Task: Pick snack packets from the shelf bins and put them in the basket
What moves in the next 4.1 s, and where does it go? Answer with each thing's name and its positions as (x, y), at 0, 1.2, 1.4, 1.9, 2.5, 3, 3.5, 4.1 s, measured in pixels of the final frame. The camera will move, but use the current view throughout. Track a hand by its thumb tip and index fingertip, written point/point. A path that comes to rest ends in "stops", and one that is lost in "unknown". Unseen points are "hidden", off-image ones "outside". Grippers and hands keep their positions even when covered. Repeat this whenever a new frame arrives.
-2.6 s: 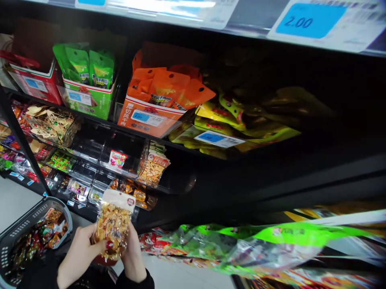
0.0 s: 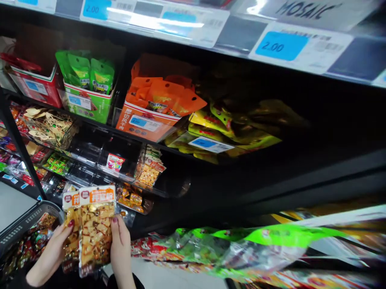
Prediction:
orange-label snack packet: (97, 227) (73, 221) (75, 223) (81, 228) hidden hidden hidden hidden
orange-label snack packet: (150, 171) (146, 172) (159, 171) (177, 235) (82, 229) (77, 232) (72, 231) (86, 238)
orange-label snack packet: hidden hidden hidden (148, 173) (148, 173) (146, 173) (172, 178) (165, 235)
left hand: (70, 224)/(73, 219) (74, 225)/(69, 218) (75, 227)/(70, 218) (83, 233)/(75, 221) (82, 238)/(76, 223) (76, 235)/(71, 220) (71, 233)/(63, 215) (79, 236)/(77, 216)
right hand: (115, 218)/(110, 226) (153, 172)/(156, 174) (166, 176)/(170, 178) (152, 218)/(155, 218) (97, 227)/(95, 218) (152, 173)/(156, 176) (178, 182)/(178, 188) (146, 232)/(147, 229)

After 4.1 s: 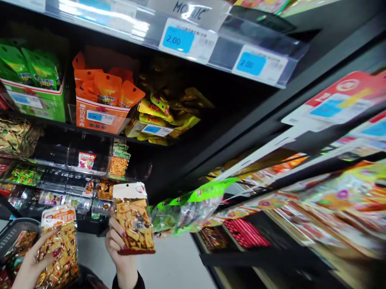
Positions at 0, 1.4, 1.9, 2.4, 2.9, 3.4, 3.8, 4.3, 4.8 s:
orange-label snack packet: (133, 218) (51, 243) (54, 244) (57, 245) hidden hidden hidden hidden hidden
green-label snack packet: (119, 165) (119, 164) (126, 180) (127, 211) (58, 240) (59, 246) (58, 244) (54, 245) (57, 244)
green-label snack packet: hidden hidden hidden (117, 167) (117, 167) (117, 167) (117, 167) (121, 164) (138, 202)
left hand: (55, 247)/(52, 226) (47, 248)/(49, 238) unknown
right hand: (119, 221)/(120, 217) (125, 160)/(126, 164) (137, 181)/(137, 184) (115, 203)/(110, 209) (76, 224)/(71, 227) (128, 164)/(132, 162) (117, 165)/(127, 162) (128, 158)/(132, 161) (127, 195)/(122, 195)

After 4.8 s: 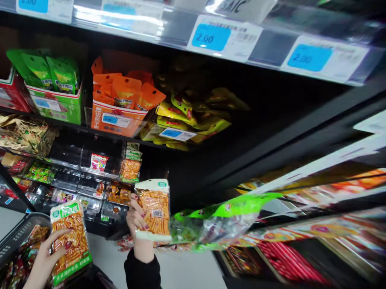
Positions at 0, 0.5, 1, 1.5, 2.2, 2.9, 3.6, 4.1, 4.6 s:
orange-label snack packet: hidden hidden hidden (88, 249) (115, 198) (131, 168) stops
green-label snack packet: (69, 242) hidden hidden hidden hidden hidden (68, 248) (68, 255) (72, 255)
green-label snack packet: (153, 210) (73, 241) (66, 252) (66, 259) (69, 246) (81, 239) (104, 227) (94, 227) hidden
left hand: (66, 242)/(68, 230) (60, 245)/(66, 234) (60, 251)/(64, 239) (60, 247)/(64, 237) (64, 237)/(63, 225) (71, 236)/(70, 221) (65, 240)/(62, 221) (64, 242)/(64, 228) (67, 242)/(66, 228)
right hand: (141, 200)/(135, 201) (88, 226)/(86, 223) (87, 234)/(85, 233) (97, 235)/(94, 238) unknown

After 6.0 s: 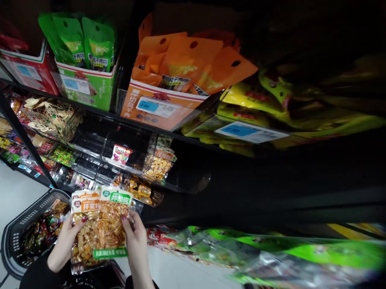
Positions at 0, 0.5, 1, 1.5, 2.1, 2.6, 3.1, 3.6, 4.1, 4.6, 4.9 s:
orange-label snack packet: hidden hidden hidden hidden hidden hidden hidden hidden (83, 228) (75, 241) (81, 236)
orange-label snack packet: hidden hidden hidden hidden (84, 230) (79, 238) (89, 233) (87, 231) (128, 230) (131, 216) (105, 231)
orange-label snack packet: (84, 229) (79, 235) (85, 237) (86, 234) (145, 236) (131, 216) (110, 224) hidden hidden hidden hidden
green-label snack packet: (113, 223) (152, 239) (107, 219) hidden hidden hidden hidden hidden hidden hidden hidden
left hand: (85, 216)/(81, 205) (78, 217)/(78, 206) (81, 219)/(81, 206) (84, 219)/(80, 203) (81, 217)/(79, 206) (75, 221)/(74, 205) (82, 218)/(80, 203) (85, 220)/(85, 210) (75, 215)/(76, 207) (71, 222)/(70, 207) (73, 221)/(74, 209)
right hand: (124, 216)/(125, 213) (147, 214)/(139, 214) (119, 215)/(114, 212) (98, 228)/(102, 226) (131, 216)/(117, 222) (145, 208)/(144, 210) (119, 214)/(114, 213) (99, 229)/(104, 229) (132, 218)/(131, 217) (148, 212)/(144, 209) (114, 222)/(108, 218)

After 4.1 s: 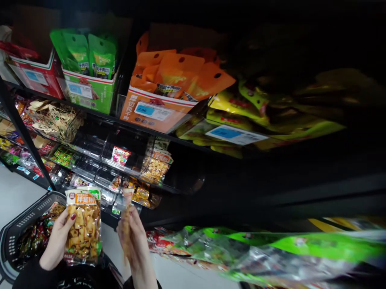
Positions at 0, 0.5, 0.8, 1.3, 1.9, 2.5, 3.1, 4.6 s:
orange-label snack packet: (83, 226) (76, 238) (82, 233) (86, 231) (159, 233) (113, 220) hidden hidden
orange-label snack packet: (127, 227) (130, 214) (105, 228) hidden hidden hidden hidden hidden
green-label snack packet: hidden hidden hidden hidden (85, 227) (86, 223) (89, 237) (91, 247)
left hand: (75, 213)/(76, 206) (72, 218)/(71, 205) (74, 218)/(75, 207) (79, 217)/(81, 210) (80, 216)/(81, 210) (79, 215)/(61, 195) (86, 225)/(84, 209) (90, 235)/(90, 222)
right hand: (131, 216)/(130, 215) (146, 211)/(143, 208) (113, 219)/(108, 216) (99, 224)/(100, 233) (149, 218)/(137, 216) (123, 221)/(118, 219) (106, 226)/(109, 221) unknown

